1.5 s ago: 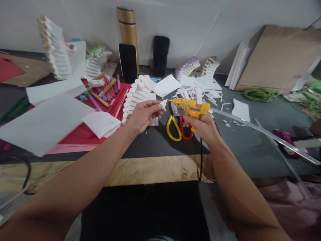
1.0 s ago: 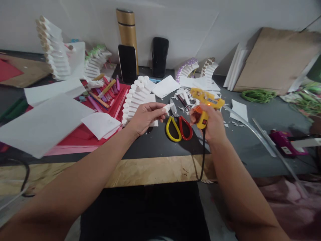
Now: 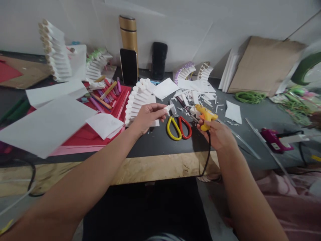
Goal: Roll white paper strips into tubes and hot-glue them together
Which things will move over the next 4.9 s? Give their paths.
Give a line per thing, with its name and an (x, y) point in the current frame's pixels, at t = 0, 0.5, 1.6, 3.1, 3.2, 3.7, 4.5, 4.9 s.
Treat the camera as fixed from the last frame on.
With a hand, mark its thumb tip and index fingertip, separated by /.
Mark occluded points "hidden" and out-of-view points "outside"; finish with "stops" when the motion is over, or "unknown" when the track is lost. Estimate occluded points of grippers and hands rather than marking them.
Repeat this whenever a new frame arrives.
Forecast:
right hand: (204, 122)/(205, 117) (203, 121)/(202, 117) (176, 104)/(173, 105) (174, 110)/(170, 111) (174, 110)/(169, 111) (173, 110)/(168, 111) (172, 112)/(166, 111) (172, 113)/(165, 111)

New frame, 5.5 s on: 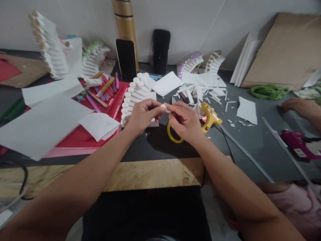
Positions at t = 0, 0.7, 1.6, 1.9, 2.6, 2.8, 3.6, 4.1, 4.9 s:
small white rolled paper piece: (164, 107) (161, 105) (160, 101) (166, 106) (167, 109) (167, 110) (163, 107) stops
left hand: (168, 108)/(162, 110) (165, 106)/(158, 108) (164, 102)/(160, 105) (168, 107)/(166, 106) (170, 110)/(170, 109) (170, 110)/(169, 110) (165, 106)/(164, 109) (165, 107)/(164, 110) (162, 106)/(162, 108)
right hand: (170, 116)/(161, 108) (167, 119)/(158, 101) (170, 115)/(159, 102) (172, 109)/(168, 100) (169, 109)/(167, 105) (170, 109)/(167, 105) (172, 110)/(164, 108) (171, 114)/(161, 110) (172, 114)/(162, 112)

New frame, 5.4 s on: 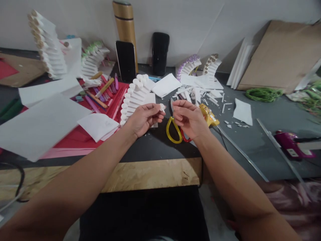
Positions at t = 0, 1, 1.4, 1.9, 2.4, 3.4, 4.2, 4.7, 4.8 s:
small white rolled paper piece: (162, 107) (163, 108) (164, 108) (166, 110) (165, 108) (165, 109) stops
left hand: (163, 106)/(163, 110) (165, 107)/(164, 109) (166, 108)/(165, 109) (170, 111)/(167, 111) (168, 108)/(165, 109) (168, 109)/(167, 109) (172, 114)/(170, 113) (169, 112)/(168, 112) (169, 112)/(168, 111)
right hand: (175, 108)/(175, 105) (181, 102)/(188, 112) (194, 91)/(194, 109) (173, 106)/(168, 99) (199, 90)/(199, 112) (202, 91)/(204, 99) (173, 110)/(172, 115) (205, 104)/(207, 117) (203, 113)/(210, 126)

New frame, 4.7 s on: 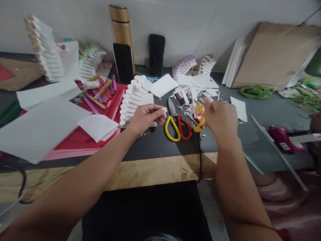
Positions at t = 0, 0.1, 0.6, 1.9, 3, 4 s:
yellow hot glue gun: (202, 114) (202, 114) (212, 108) (196, 111) (192, 113) (193, 113)
right hand: (201, 103)/(203, 115) (199, 111)/(207, 123) (202, 118)/(207, 117) (190, 117)/(188, 120) (184, 120)/(186, 127) (185, 119)/(191, 130)

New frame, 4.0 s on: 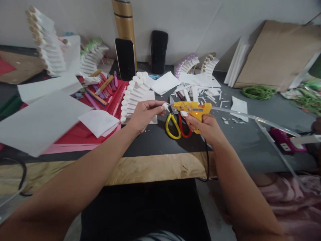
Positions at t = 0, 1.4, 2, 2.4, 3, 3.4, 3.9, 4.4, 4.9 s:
yellow hot glue gun: (195, 110) (197, 109) (213, 102) (208, 110) (204, 113) stops
right hand: (186, 117)/(192, 128) (189, 116)/(191, 126) (212, 104)/(201, 112) (209, 104)/(204, 111) (208, 118)/(207, 116) (190, 112)/(187, 104) (171, 108)/(168, 103) (169, 108)/(167, 102) (169, 109)/(165, 103)

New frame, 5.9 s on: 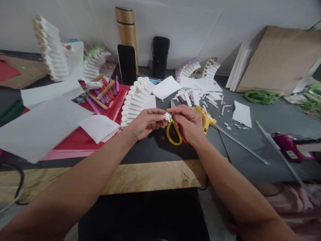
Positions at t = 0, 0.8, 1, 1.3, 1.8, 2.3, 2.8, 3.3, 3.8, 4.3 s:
small white rolled paper piece: (168, 116) (169, 120) (169, 121) (170, 121) (169, 122) (169, 124) (166, 115) (166, 114) stops
left hand: (168, 118)/(168, 116) (168, 119)/(169, 119) (169, 121)/(169, 119) (170, 122)/(170, 119) (171, 123)/(170, 120) (171, 124)/(171, 120) (166, 115)/(165, 112) (166, 113)/(164, 111) stops
right hand: (175, 116)/(169, 113) (178, 118)/(166, 118) (177, 117)/(169, 117) (173, 115)/(172, 114) (169, 119)/(171, 118) (171, 119)/(170, 119) (173, 114)/(170, 115) (172, 117)/(166, 115) stops

